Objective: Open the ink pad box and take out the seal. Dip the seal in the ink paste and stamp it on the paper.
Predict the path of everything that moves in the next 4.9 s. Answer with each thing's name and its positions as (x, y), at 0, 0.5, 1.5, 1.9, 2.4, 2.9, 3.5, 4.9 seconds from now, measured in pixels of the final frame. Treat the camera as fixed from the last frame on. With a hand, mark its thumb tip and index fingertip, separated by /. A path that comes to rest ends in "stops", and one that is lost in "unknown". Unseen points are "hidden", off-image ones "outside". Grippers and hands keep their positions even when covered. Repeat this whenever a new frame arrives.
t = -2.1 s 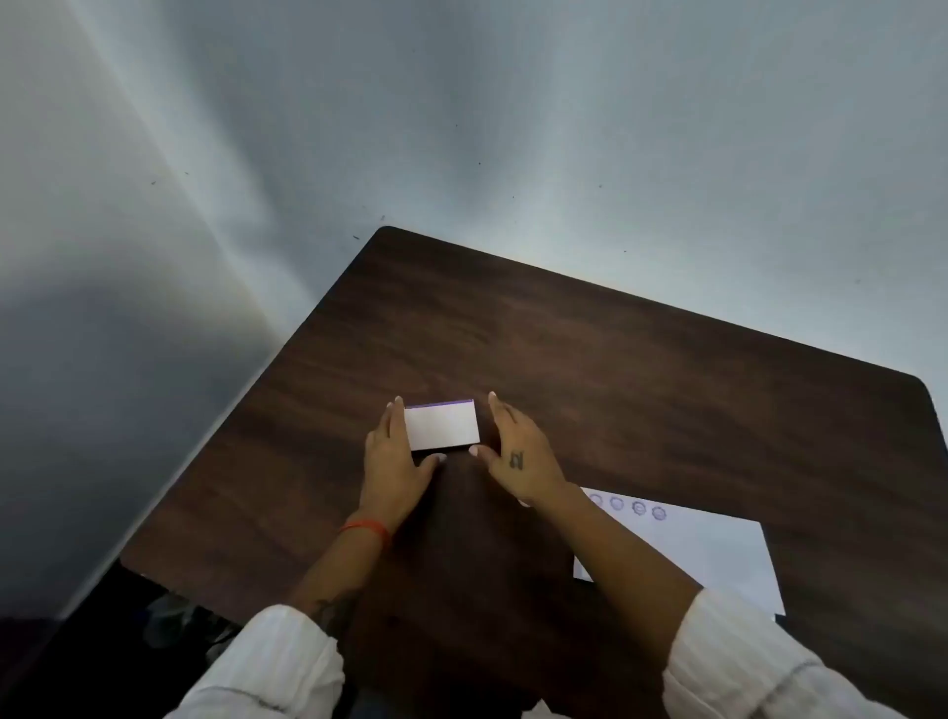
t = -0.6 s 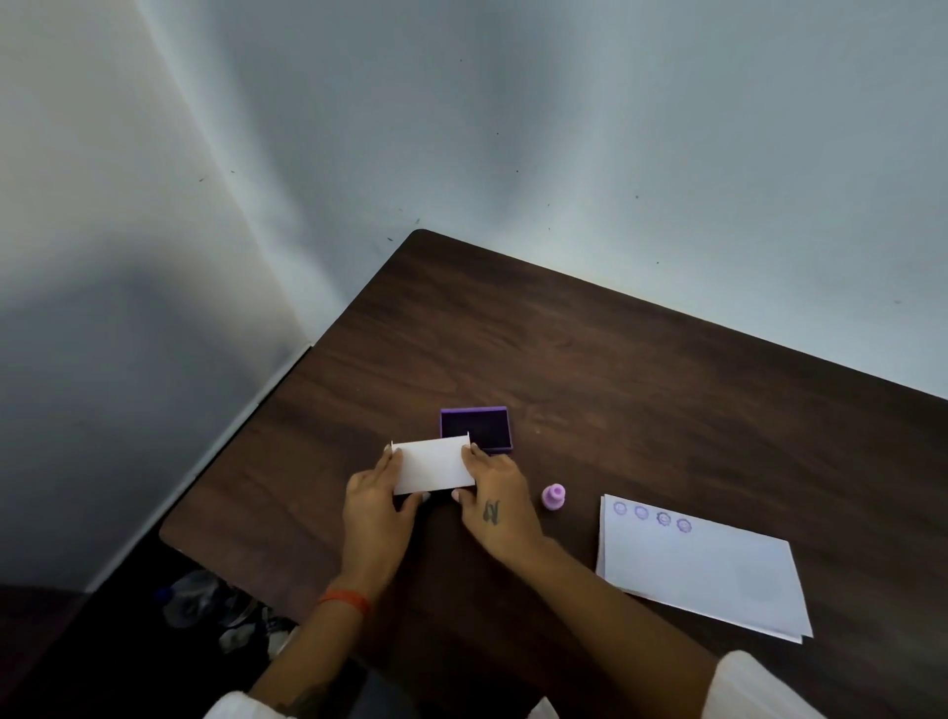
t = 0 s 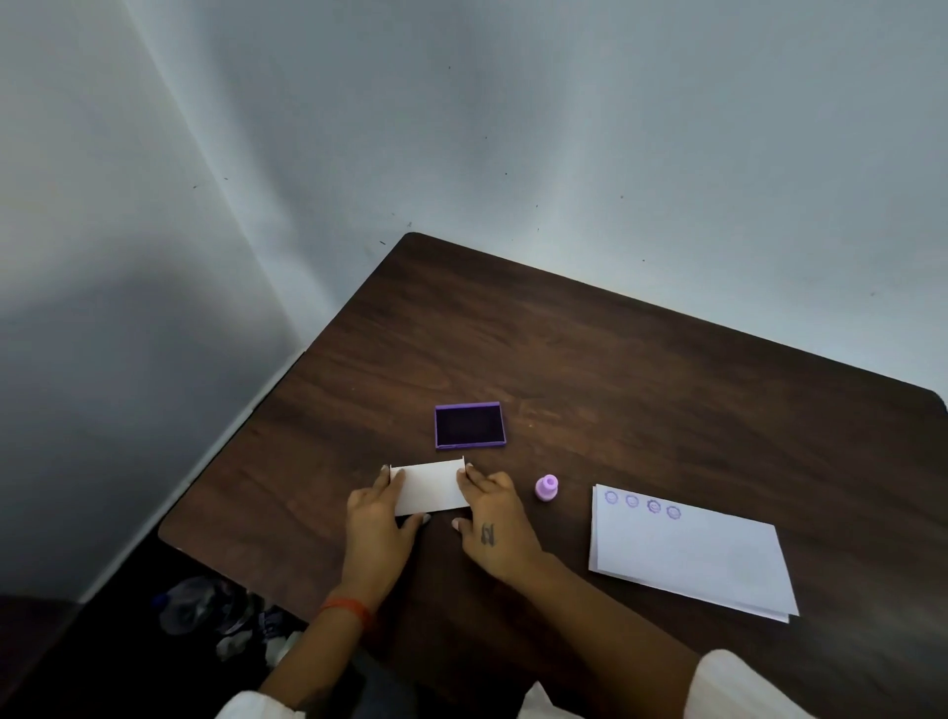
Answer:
small pink seal stamp: (547, 486) (548, 488) (575, 484) (576, 481) (580, 483) (607, 476) (608, 471) (505, 438)
round pink stamp cap: (545, 492) (546, 495) (558, 483) (557, 480) (565, 483) (561, 497) (562, 506) hidden
purple ink pad: (470, 426) (470, 426) (470, 426) (470, 426) (470, 426) (470, 426) (470, 426) (488, 437)
left hand: (420, 515)/(397, 467) (522, 502)/(517, 448) (563, 495)/(564, 472) (566, 492)/(562, 468) (572, 495)/(570, 471) (568, 507)/(568, 477) (558, 516)/(557, 484) (506, 453)/(476, 405)
right hand: (454, 515)/(460, 459) (541, 478)/(546, 468) (565, 484)/(569, 471) (571, 481)/(569, 466) (576, 477)/(569, 472) (611, 485)/(605, 467) (615, 482)/(605, 464) (510, 438)/(501, 430)

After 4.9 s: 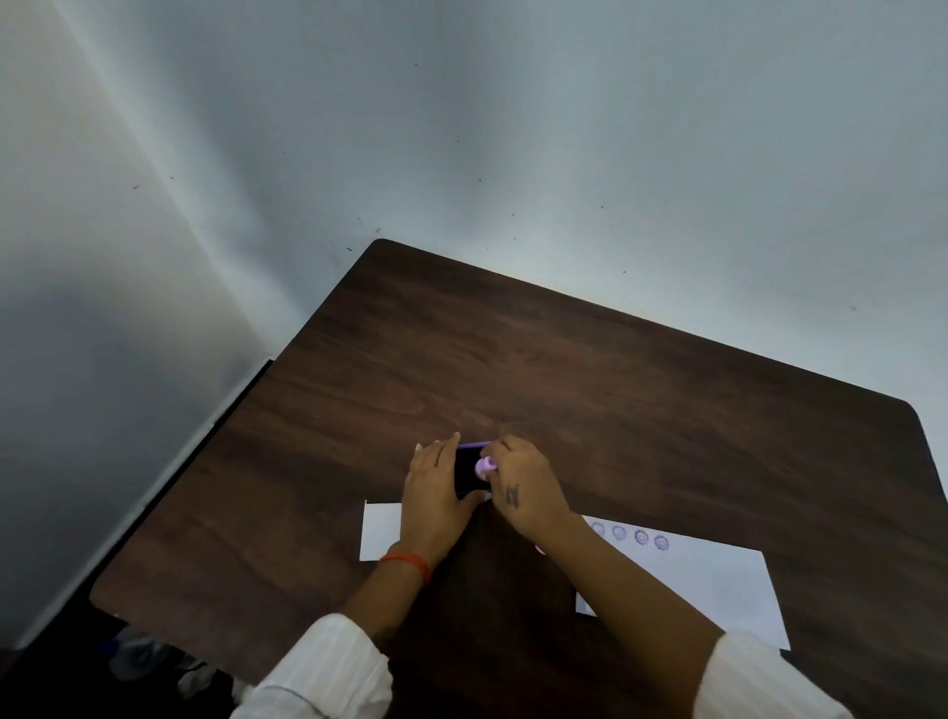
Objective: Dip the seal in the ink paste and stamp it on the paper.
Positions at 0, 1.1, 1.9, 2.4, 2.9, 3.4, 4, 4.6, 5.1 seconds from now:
small pink seal stamp: (486, 468) (483, 471) (487, 456) (472, 467) (474, 465) (603, 486) (760, 574) (754, 558) (713, 550)
purple ink pad: (467, 467) (467, 470) (482, 469) (463, 471) (465, 475) (486, 469) stops
left hand: (487, 484)/(454, 431) (482, 490)/(455, 437) (483, 493)/(456, 437) (477, 486)/(457, 435) (480, 490)/(458, 439) (488, 494)/(457, 433) (639, 572)/(628, 503) (665, 578)/(656, 518) (662, 578)/(652, 516)
right hand: (490, 469)/(481, 459) (489, 478)/(484, 452) (494, 453)/(491, 454) (474, 465)/(469, 446) (478, 461)/(477, 460) (606, 493)/(595, 480) (763, 584)/(732, 561) (756, 559)/(749, 551) (708, 543)/(709, 541)

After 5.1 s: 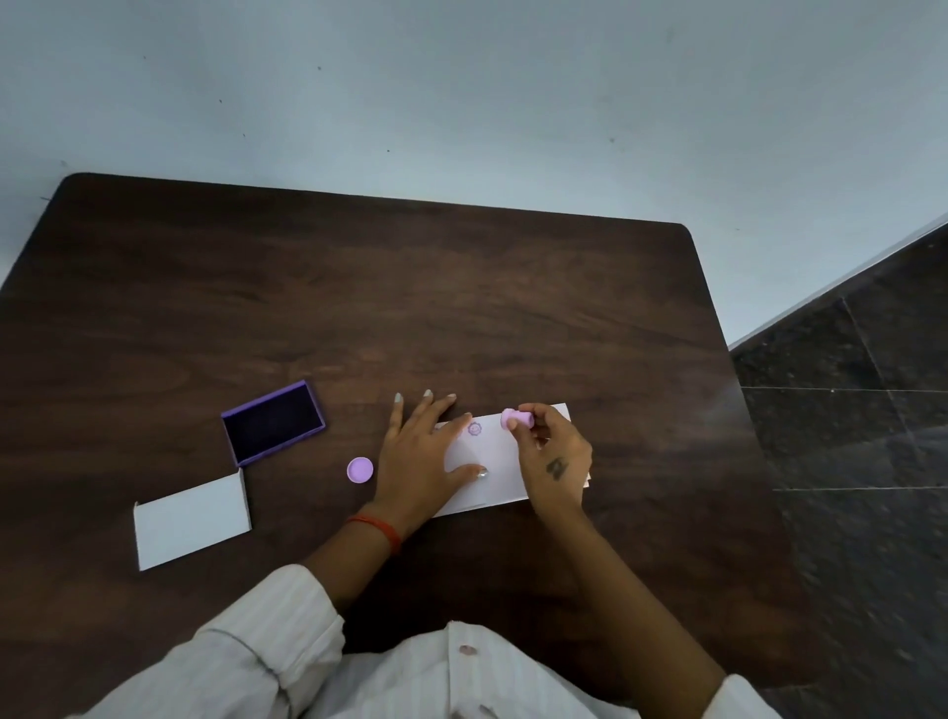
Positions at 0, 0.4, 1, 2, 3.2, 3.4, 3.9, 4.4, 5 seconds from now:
small pink seal stamp: (517, 420) (505, 424) (492, 425) (489, 425) (519, 451) (466, 452) (326, 416) (265, 420) (261, 424)
purple ink pad: (274, 422) (274, 422) (274, 422) (274, 422) (274, 422) (274, 422) (274, 422) (260, 432) (252, 432)
left hand: (482, 460)/(466, 406) (484, 460)/(467, 408) (482, 461)/(465, 411) (481, 457)/(466, 409) (400, 475)/(367, 415) (372, 485)/(335, 430) (281, 463)/(229, 414) (273, 448)/(223, 399) (272, 448)/(231, 400)
right hand: (511, 415)/(513, 413) (502, 418)/(506, 410) (494, 440)/(495, 415) (499, 431)/(492, 410) (520, 449)/(505, 449) (468, 450)/(452, 452) (327, 419)/(318, 410) (278, 419)/(269, 414) (258, 416)/(255, 404)

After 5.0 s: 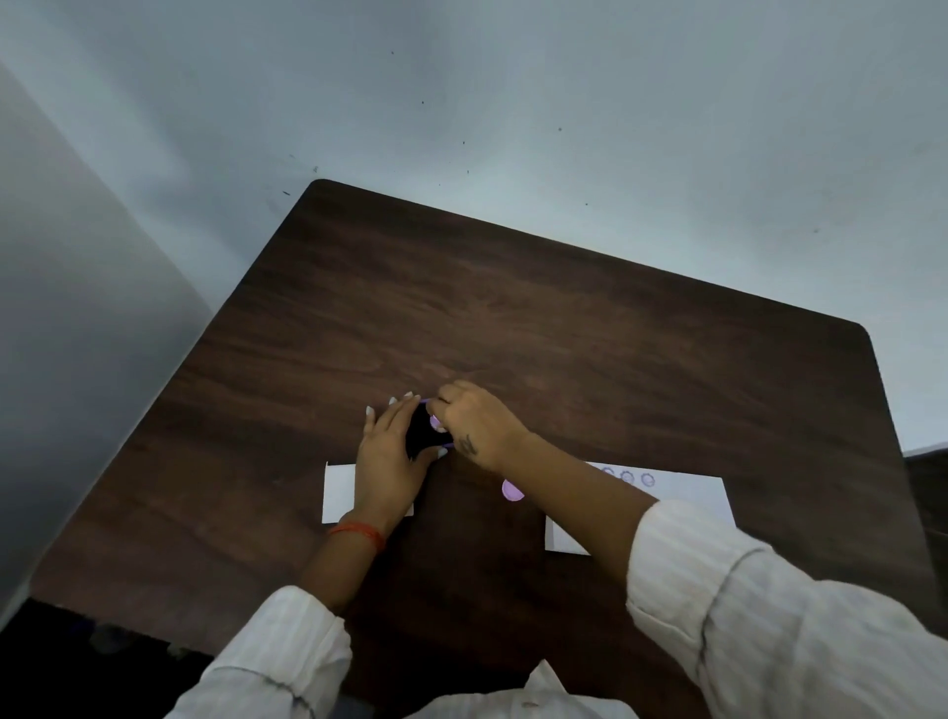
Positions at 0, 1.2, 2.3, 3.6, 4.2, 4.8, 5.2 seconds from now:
small pink seal stamp: (438, 422) (639, 436) (670, 483) (656, 479) (657, 478) (646, 478) (639, 481)
purple ink pad: (425, 427) (447, 422) stops
left hand: (438, 445)/(415, 394) (482, 440)/(451, 386) (615, 506)/(609, 455) stops
right hand: (441, 414)/(435, 403) (635, 442)/(634, 431) (664, 475)/(670, 474) (650, 473)/(656, 470) (654, 474)/(658, 472) (648, 491)/(648, 472) (641, 492)/(645, 461)

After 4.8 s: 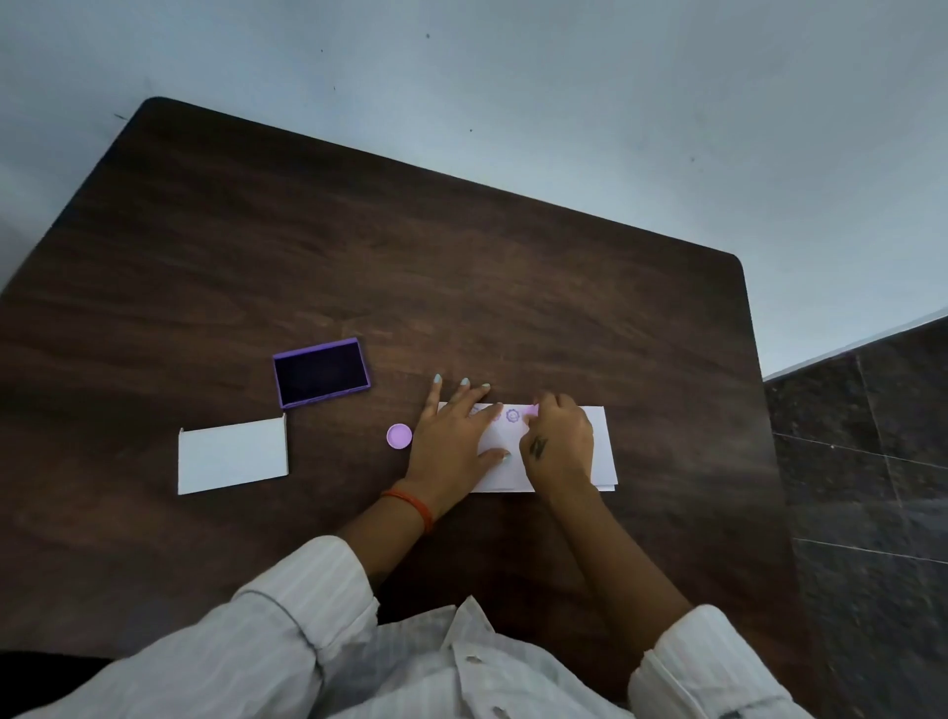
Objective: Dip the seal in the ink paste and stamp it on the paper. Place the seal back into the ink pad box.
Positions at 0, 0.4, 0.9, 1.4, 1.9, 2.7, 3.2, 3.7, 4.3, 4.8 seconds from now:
small pink seal stamp: (533, 414) (527, 417) (608, 416) (594, 432) (511, 435) (455, 449) (448, 446) (440, 455) (435, 457) (428, 459)
round pink stamp cap: (398, 436) (398, 436) (398, 436) (398, 436) (398, 436) (422, 446) (423, 446) (421, 455) (418, 455) (412, 459)
left hand: (507, 441)/(498, 395) (507, 440)/(498, 394) (509, 442)/(500, 394) (504, 432)/(496, 379) (404, 454)/(385, 403) (424, 462)/(426, 424) (432, 461)/(432, 425) (427, 473)/(428, 443) (426, 473)/(426, 444) (419, 476)/(419, 447)
right hand: (535, 426)/(536, 407) (529, 427)/(534, 397) (604, 413)/(599, 411) (593, 433)/(588, 428) (511, 438)/(499, 430) (453, 446)/(445, 436) (442, 441)/(446, 420) (429, 453)/(429, 436) (427, 448)/(430, 444) (418, 455)/(420, 447)

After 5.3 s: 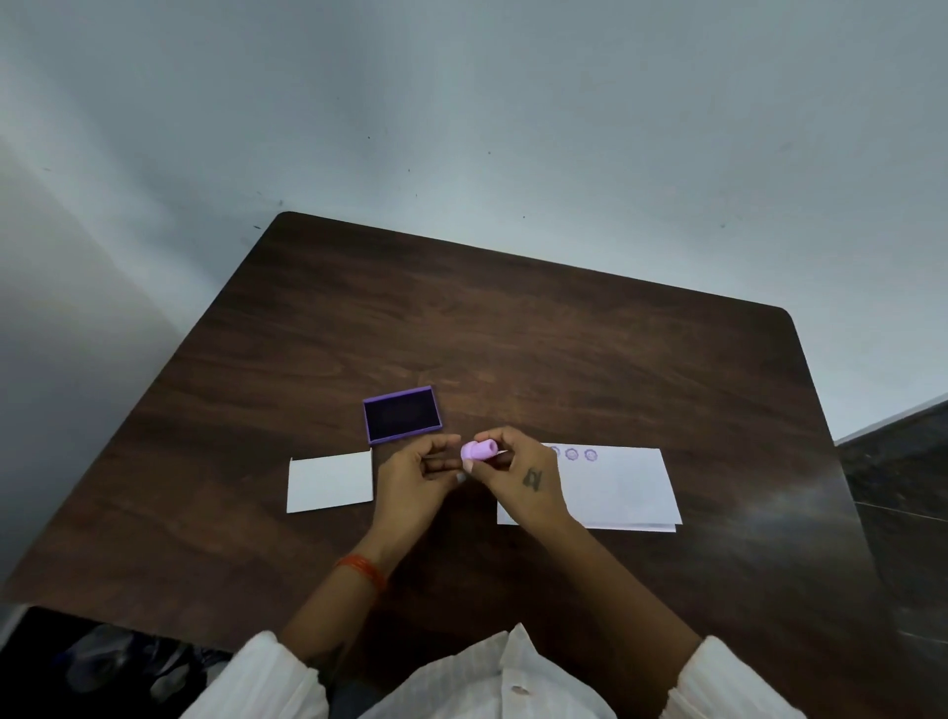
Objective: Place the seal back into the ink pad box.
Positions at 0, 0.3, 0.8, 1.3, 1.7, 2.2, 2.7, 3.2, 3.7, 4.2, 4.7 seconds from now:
white ink pad lid: (330, 482) (330, 482) (330, 482) (330, 482) (330, 480) (366, 445) (404, 410) (402, 421) (401, 420) stops
small pink seal stamp: (478, 451) (465, 453) (458, 460) stops
left hand: (464, 476)/(463, 440) (447, 473)/(450, 434) (440, 461)/(430, 422) (308, 464)/(274, 424) (305, 485)/(287, 461) (332, 452)/(314, 426) (376, 417)/(359, 396) (376, 425)/(355, 406) (374, 430)/(355, 404) (378, 427)/(361, 392) (381, 427)/(362, 397)
right hand: (468, 449)/(470, 446) (461, 451)/(462, 455) (457, 448)/(462, 416) (371, 474)/(378, 426) (359, 488)/(368, 451) (395, 445)/(409, 414) (431, 407)/(439, 388) (430, 416)/(438, 401) (432, 411)/(442, 397) (427, 404)/(434, 394) (428, 405)/(436, 402)

